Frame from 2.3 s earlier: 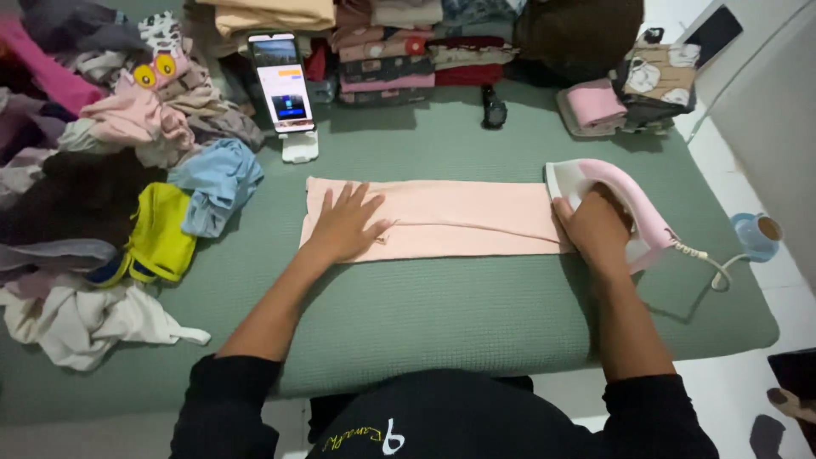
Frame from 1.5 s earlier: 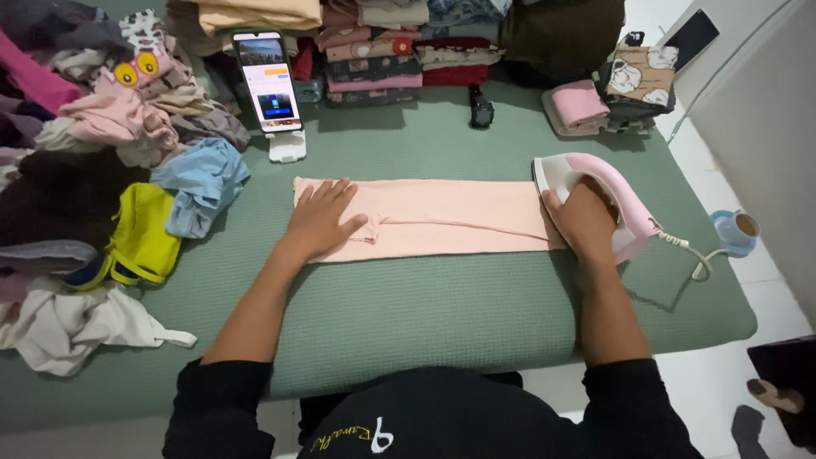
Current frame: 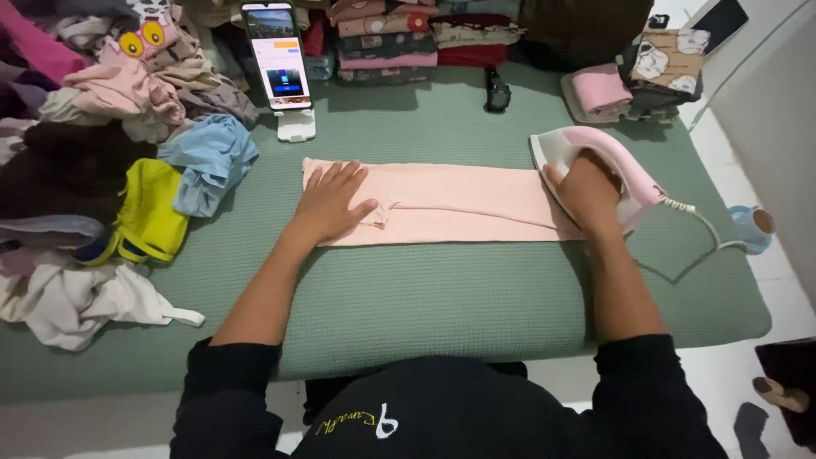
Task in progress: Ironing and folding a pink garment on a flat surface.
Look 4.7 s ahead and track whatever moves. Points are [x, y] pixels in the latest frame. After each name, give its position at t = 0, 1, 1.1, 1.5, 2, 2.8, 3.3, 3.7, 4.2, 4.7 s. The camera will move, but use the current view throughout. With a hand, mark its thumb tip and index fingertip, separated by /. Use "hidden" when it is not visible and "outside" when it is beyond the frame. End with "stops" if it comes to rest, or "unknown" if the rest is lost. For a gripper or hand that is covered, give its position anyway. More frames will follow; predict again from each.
pink and white iron: [597, 179] [603, 174] [605, 183] [615, 206] [616, 192] [588, 184] [508, 166] [499, 191] [484, 179] [466, 165]
left hand: [373, 205]/[362, 169] [372, 205]/[362, 169] [372, 205]/[362, 170] [372, 206]/[362, 171] [373, 205]/[361, 169] [371, 205]/[361, 170] [371, 206]/[359, 169] [371, 207]/[360, 170] [370, 205]/[357, 169] [368, 210]/[343, 163]
right hand: [545, 168]/[581, 150] [552, 161]/[588, 145] [554, 171]/[587, 161] [561, 191]/[590, 185] [566, 178]/[594, 171] [535, 181]/[572, 165] [462, 182]/[488, 152] [453, 209]/[476, 180] [442, 200]/[464, 174] [424, 186]/[445, 160]

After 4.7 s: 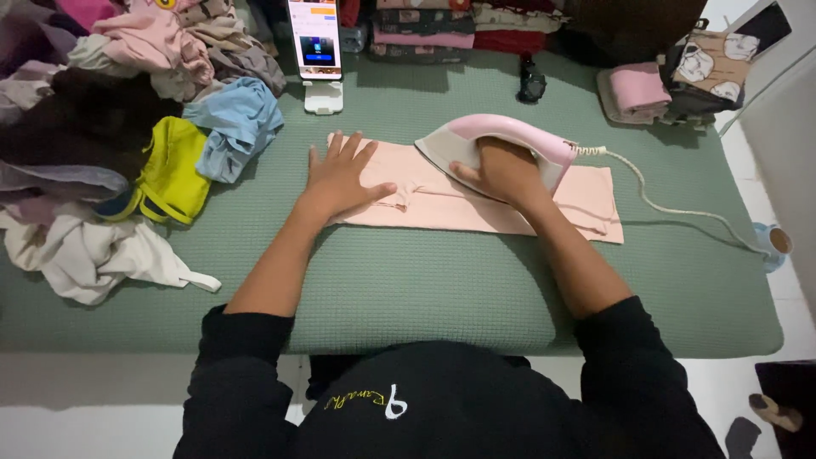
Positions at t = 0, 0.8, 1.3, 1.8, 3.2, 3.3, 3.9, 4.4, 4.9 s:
pink and white iron: [498, 156] [460, 167] [442, 155] [426, 146] [479, 176] [470, 166] [521, 186] [593, 212] [592, 194]
left hand: [394, 192]/[372, 142] [387, 202]/[352, 136] [384, 203]/[337, 135] [381, 206]/[332, 132] [381, 208]/[335, 136] stops
right hand: [454, 173]/[477, 149] [418, 187]/[435, 155] [403, 176]/[420, 145] [388, 164]/[408, 137] [431, 191]/[453, 160] [425, 183]/[447, 153] [470, 199]/[497, 173] [537, 205]/[571, 189] [537, 187]/[568, 166]

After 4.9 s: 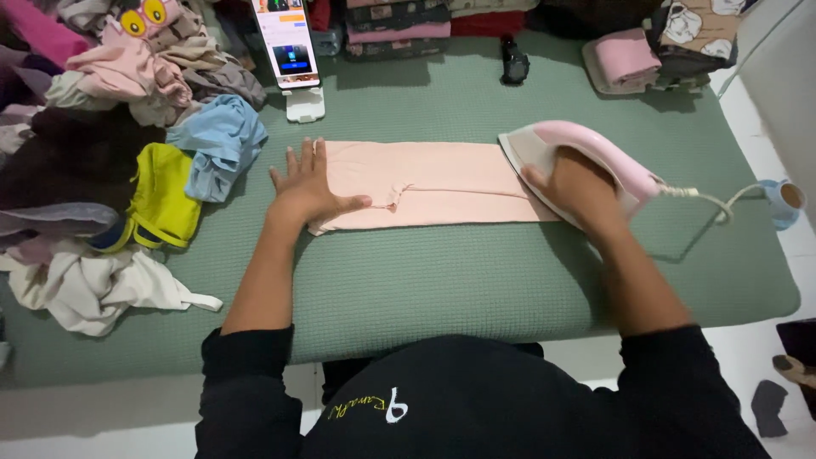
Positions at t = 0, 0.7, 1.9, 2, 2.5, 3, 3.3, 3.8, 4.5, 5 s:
pink and white iron: [580, 172] [618, 161] [621, 187] [623, 198] [628, 171] [626, 185] [625, 208] [607, 173] [598, 162] [610, 201]
right hand: [523, 171]/[554, 145] [562, 149]/[598, 133] [563, 178]/[601, 161] [564, 183]/[602, 171] [572, 158]/[605, 143] [569, 170]/[606, 154] [568, 195]/[603, 188] [552, 162]/[590, 146] [542, 153]/[573, 134] [551, 190]/[589, 178]

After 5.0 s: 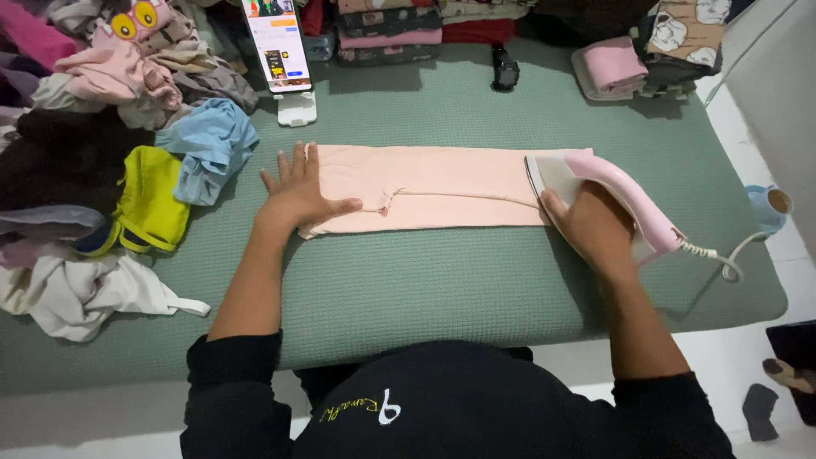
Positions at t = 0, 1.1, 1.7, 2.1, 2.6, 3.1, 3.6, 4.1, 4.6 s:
pink and white iron: [600, 205] [592, 178] [606, 216] [598, 166] [612, 219] [613, 167] [624, 216] [638, 163] [661, 175]
left hand: [360, 211]/[309, 147] [403, 185]/[397, 181] [403, 189]/[399, 170] [402, 189]/[399, 169] [403, 189]/[400, 170] [402, 188]/[398, 169] [403, 188]/[400, 168] [408, 185]/[405, 165] [409, 185]/[405, 165]
right hand: [542, 194]/[579, 182] [540, 171]/[575, 152] [547, 202]/[586, 182] [544, 156]/[579, 137] [553, 206]/[590, 188] [558, 153]/[594, 137] [567, 198]/[602, 191] [584, 154]/[619, 134] [603, 170]/[639, 150]

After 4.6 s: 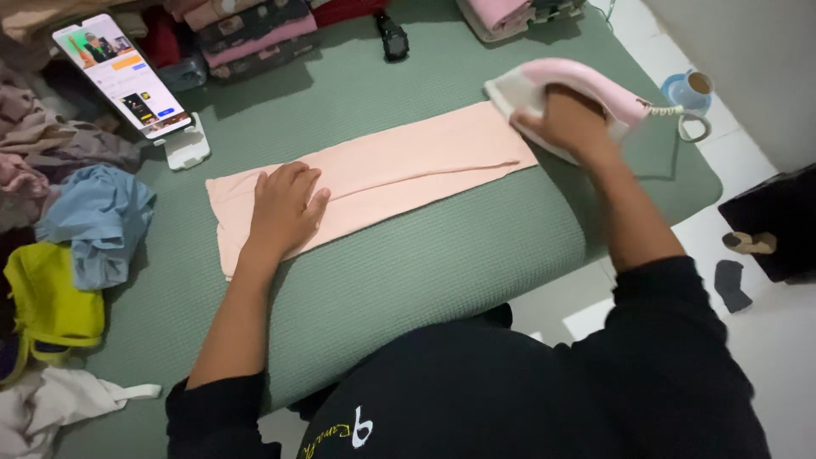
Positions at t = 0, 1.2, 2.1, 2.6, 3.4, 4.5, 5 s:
right hand: [514, 118]/[543, 87] [518, 151]/[524, 157] [508, 154]/[513, 151] [504, 155]/[513, 151] [503, 155]/[510, 151] [506, 143]/[515, 143] [511, 132]/[518, 127]

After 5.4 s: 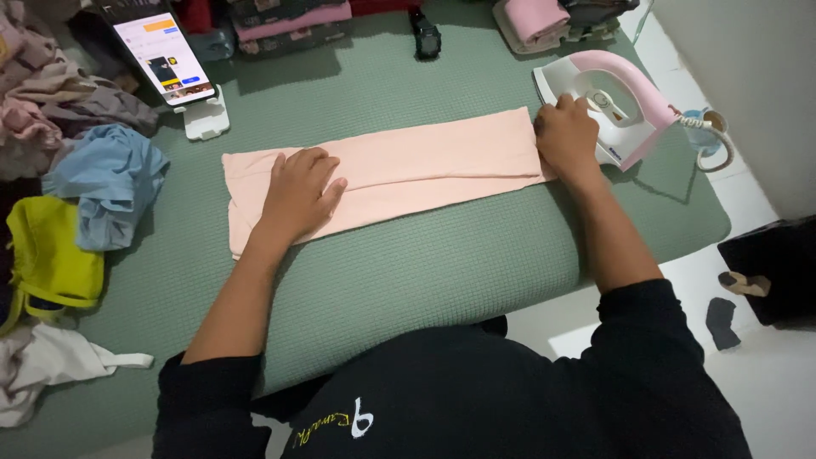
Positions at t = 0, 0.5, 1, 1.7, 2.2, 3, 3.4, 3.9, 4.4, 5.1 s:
right hand: [537, 123]/[539, 120] [556, 111]/[557, 125] [564, 79]/[569, 63] [549, 75]/[551, 63] [524, 81]/[526, 69] [406, 118]/[409, 119] [428, 161]/[429, 159] [471, 146]/[471, 131] [528, 148]/[536, 153] [474, 170]/[490, 127]

